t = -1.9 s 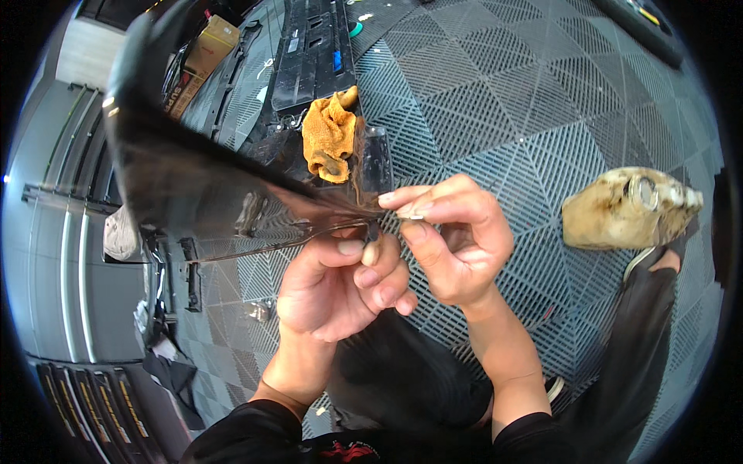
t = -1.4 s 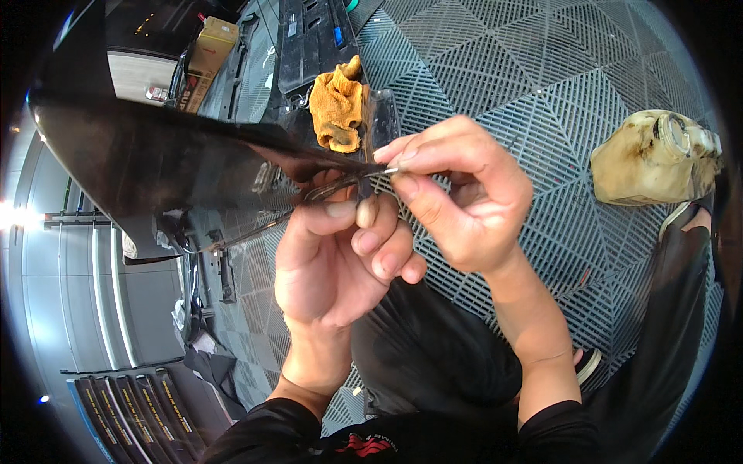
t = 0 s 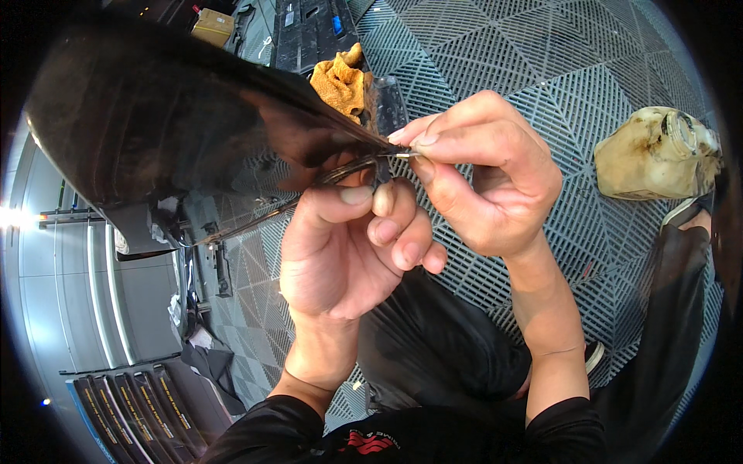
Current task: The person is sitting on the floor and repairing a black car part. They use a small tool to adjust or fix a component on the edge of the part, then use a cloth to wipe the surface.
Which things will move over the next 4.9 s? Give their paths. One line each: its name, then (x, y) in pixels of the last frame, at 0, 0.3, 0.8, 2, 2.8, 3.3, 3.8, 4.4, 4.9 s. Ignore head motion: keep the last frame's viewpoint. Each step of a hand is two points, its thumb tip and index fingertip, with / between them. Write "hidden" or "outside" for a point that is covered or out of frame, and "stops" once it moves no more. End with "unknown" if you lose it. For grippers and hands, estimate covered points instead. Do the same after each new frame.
thin strip of dark film: (342, 172) (345, 172) (344, 172) (351, 175) (360, 183) (362, 183) (366, 182) (372, 180) (380, 186)
left hand: (340, 178)/(374, 203) (345, 179)/(376, 207) (345, 184)/(372, 212) (350, 191)/(377, 217) (372, 196)/(438, 187) (372, 204)/(439, 191) (369, 206)/(439, 190) (372, 192)/(437, 176) (378, 200)/(416, 179)
right hand: (431, 151)/(428, 146) (433, 153)/(430, 147) (434, 152)/(426, 149) (487, 157)/(487, 150) (395, 185)/(416, 197) (402, 189)/(426, 198) (404, 189)/(425, 198) (411, 198)/(430, 204) (415, 195)/(435, 194)

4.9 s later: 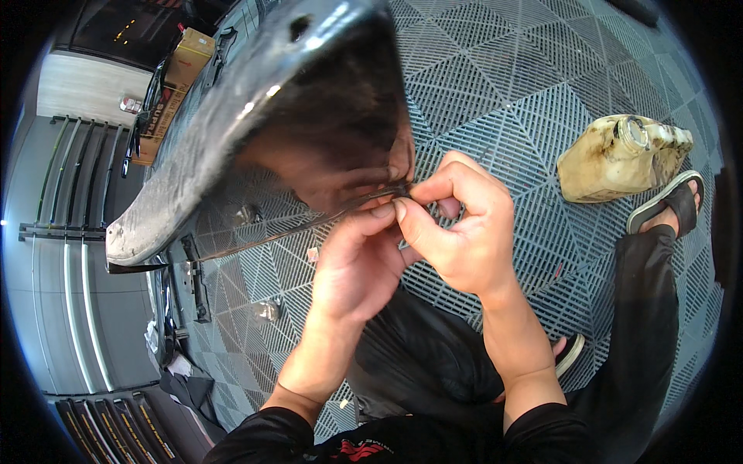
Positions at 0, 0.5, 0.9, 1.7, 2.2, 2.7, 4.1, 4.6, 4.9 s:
small metal razor blade: hidden hidden hidden (448, 145) (412, 155) (400, 149) (392, 150) (386, 145) (383, 148)
thin strip of dark film: (371, 197) (373, 188) (372, 176) (355, 170) (356, 168) (355, 170) (357, 170) (352, 167) (348, 170)
left hand: (371, 209)/(402, 191) (391, 191)/(410, 190) (402, 176)/(413, 175) (382, 182)/(388, 174) (381, 178)/(393, 174) (381, 181)/(393, 174) (375, 185)/(389, 174) (371, 185)/(385, 169) (368, 189)/(386, 175)
right hand: (401, 205)/(418, 202) (413, 204)/(424, 205) (486, 157)/(486, 142) (449, 155)/(448, 146) (416, 172)/(419, 145) (409, 166)/(408, 141) (395, 160)/(402, 136) (392, 155)/(395, 145) (389, 161)/(395, 146)

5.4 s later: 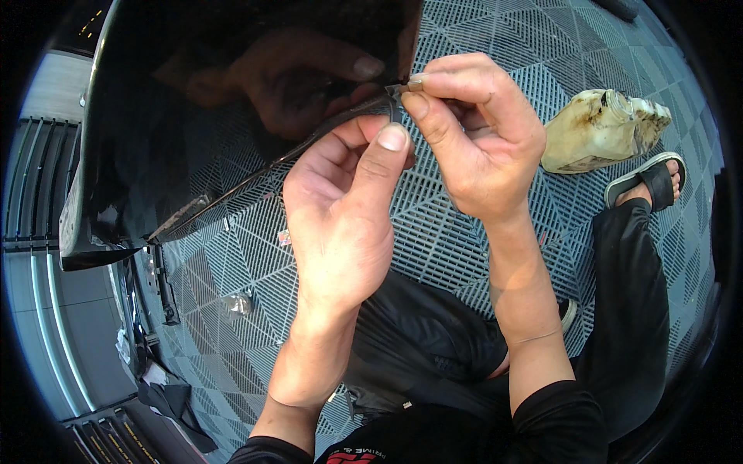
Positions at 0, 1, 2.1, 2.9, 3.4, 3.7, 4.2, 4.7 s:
left hand: (387, 126)/(400, 118) (391, 127)/(402, 120) (387, 138)/(397, 128) (393, 142)/(395, 133) (393, 140)/(395, 135) (392, 136)/(398, 136) stops
right hand: (409, 100)/(420, 87) (404, 100)/(423, 83) (400, 102)/(416, 89) (396, 103)/(414, 89) (393, 107)/(415, 94) (394, 105)/(415, 86) (389, 107)/(414, 89) (388, 101)/(412, 85)

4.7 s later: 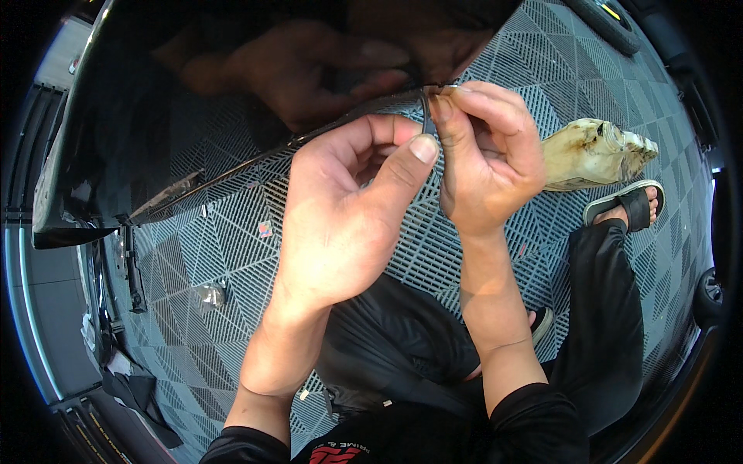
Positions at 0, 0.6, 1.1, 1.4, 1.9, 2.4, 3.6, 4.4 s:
glossy black car panel: (244, 90) (244, 90) (244, 90) (244, 90) (244, 90) (244, 90) (244, 90) (301, 59)
small metal razor blade: (448, 88) (446, 86) (444, 85) (442, 84) (440, 83) (495, 137) (663, 259) hidden
thin strip of dark film: (399, 100) (387, 97) (375, 95) (374, 95) (363, 94) (425, 98) (350, 168) hidden
right hand: (425, 103)/(454, 94) (422, 103)/(449, 92) (422, 105)/(449, 95) (418, 104)/(444, 95) (415, 102)/(441, 93) (491, 151)/(511, 139) (657, 283)/(681, 220) (575, 15)/outside

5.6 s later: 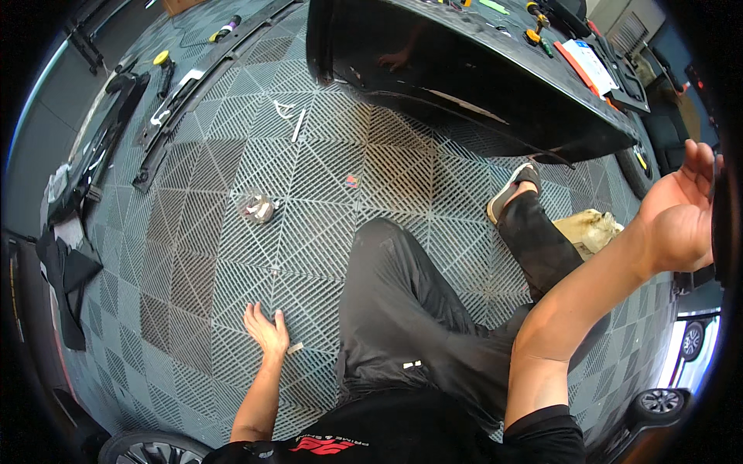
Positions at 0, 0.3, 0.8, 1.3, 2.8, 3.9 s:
small metal razor blade: hidden (626, 83) hidden hidden (580, 199) (544, 165)
thin strip of dark film: (546, 155) (546, 155) hidden hidden (586, 169) (573, 168)
left hand: (278, 314)/(255, 303) (284, 316)/(261, 306) (254, 262)/(248, 258) (315, 140)/(307, 139) (557, 169)/(564, 178) (550, 167)/(543, 164)

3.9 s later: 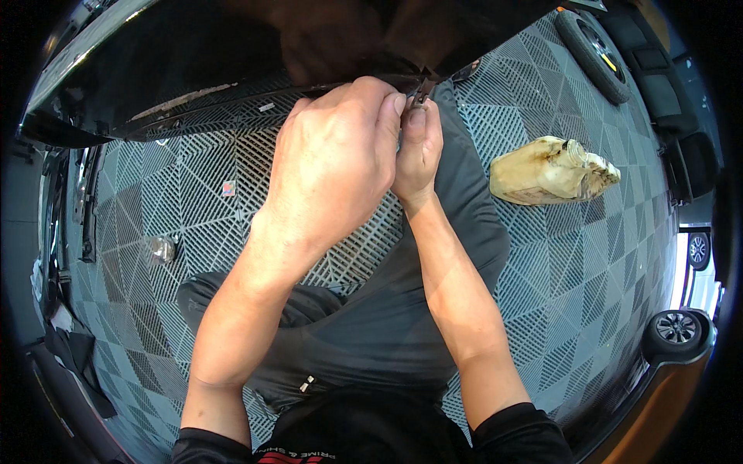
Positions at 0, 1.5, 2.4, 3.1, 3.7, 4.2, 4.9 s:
thin strip of dark film: (409, 97) (397, 87) (382, 82) (372, 82) (373, 84) (368, 80) (364, 82)
left hand: (394, 103)/(387, 101) (393, 107)/(383, 104) (382, 108)/(375, 105) (382, 110)/(365, 114) (381, 109)/(368, 109) (378, 109)/(368, 110) (373, 111)/(363, 112)
right hand: (414, 108)/(393, 110) (408, 100)/(392, 107) (407, 98)/(390, 101) (405, 97)/(389, 103) (405, 94)/(393, 100) (403, 93)/(390, 101) (397, 92)/(387, 103)

